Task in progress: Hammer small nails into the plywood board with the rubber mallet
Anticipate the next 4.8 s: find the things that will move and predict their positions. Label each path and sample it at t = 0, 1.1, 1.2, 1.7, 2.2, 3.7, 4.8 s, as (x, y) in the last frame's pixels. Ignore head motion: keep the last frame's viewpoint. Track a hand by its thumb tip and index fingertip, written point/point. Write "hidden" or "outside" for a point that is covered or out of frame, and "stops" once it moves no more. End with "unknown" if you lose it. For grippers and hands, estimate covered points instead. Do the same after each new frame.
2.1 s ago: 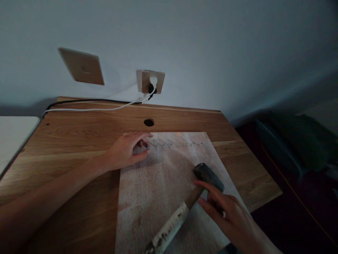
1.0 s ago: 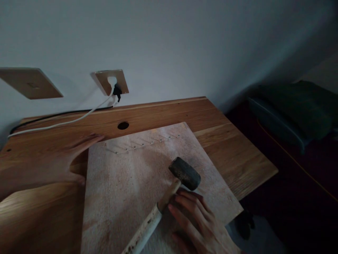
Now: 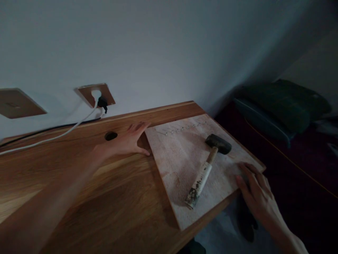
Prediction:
plywood board: (196, 164) (179, 172) (160, 182) (135, 195) (132, 197) (131, 194) (131, 194)
small metal nail: (176, 131) (176, 131) (176, 131) (176, 131) (176, 131) (176, 131) (118, 157)
small metal nail: (193, 126) (193, 126) (193, 126) (193, 126) (193, 126) (193, 126) (142, 145)
small metal nail: (199, 124) (199, 124) (199, 124) (199, 124) (199, 124) (153, 141) hidden
left hand: (149, 154)/(150, 124) (130, 145)/(129, 135) (113, 144)/(112, 139) (95, 156)/(99, 151) (93, 159)/(97, 154) (100, 163)/(111, 161) (106, 157)/(113, 161)
right hand: (239, 177)/(238, 165) (238, 173)/(235, 166) (235, 175)/(226, 169) (212, 172)/(209, 168) (208, 172)/(208, 162) (149, 140)/(147, 142) (140, 144)/(139, 149)

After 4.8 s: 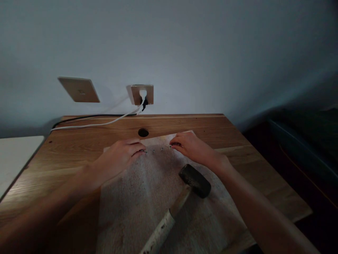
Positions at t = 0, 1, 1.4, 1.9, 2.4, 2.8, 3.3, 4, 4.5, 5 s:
left hand: (143, 150)/(146, 155) (146, 153)/(145, 154) (138, 155)/(145, 154) (142, 155)/(145, 156) (147, 152)/(149, 155) (149, 150)/(152, 153) (150, 148)/(153, 150) (148, 173)/(155, 174) (145, 168)/(156, 160) (151, 162)/(156, 162)
right hand: (172, 145)/(170, 150) (165, 148)/(164, 152) (163, 148)/(162, 152) (161, 148)/(163, 152) (161, 148)/(158, 152) (166, 148)/(164, 154) (171, 153)/(168, 157) (162, 176)/(155, 178) (201, 213)/(193, 214) (160, 243)/(155, 211)

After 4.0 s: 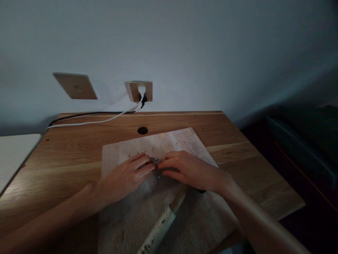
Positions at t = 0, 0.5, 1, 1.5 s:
rubber mallet: (176, 200) (176, 200) (176, 200) (201, 226)
left hand: (148, 171)/(155, 172) (144, 166)/(155, 158) (151, 160)/(156, 159) (129, 173)/(135, 172)
right hand: (162, 173)/(155, 175) (200, 208)/(193, 209) (160, 238)/(155, 207) outside/(191, 246)

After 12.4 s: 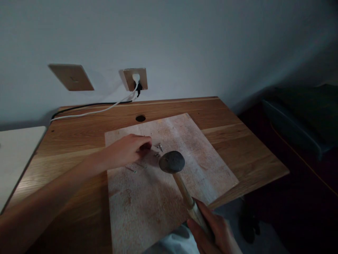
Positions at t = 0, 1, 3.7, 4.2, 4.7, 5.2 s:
rubber mallet: hidden (192, 189) (201, 190) stops
left hand: (146, 151)/(148, 154) (158, 164)/(156, 166) (149, 147)/(151, 148) (163, 158)/(168, 160) (163, 161)/(168, 160) (162, 161)/(169, 157)

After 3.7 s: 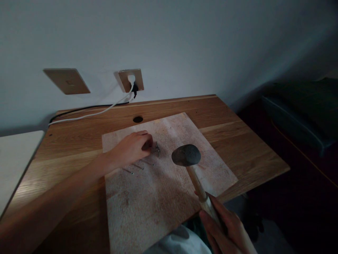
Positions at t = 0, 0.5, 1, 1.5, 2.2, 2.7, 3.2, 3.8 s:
rubber mallet: (200, 190) (200, 190) (201, 191) (200, 192) (197, 189) (194, 189) stops
left hand: (146, 148)/(149, 149) (160, 159)/(165, 160) (160, 161)/(166, 160) (159, 161)/(166, 157) (156, 161)/(166, 150) stops

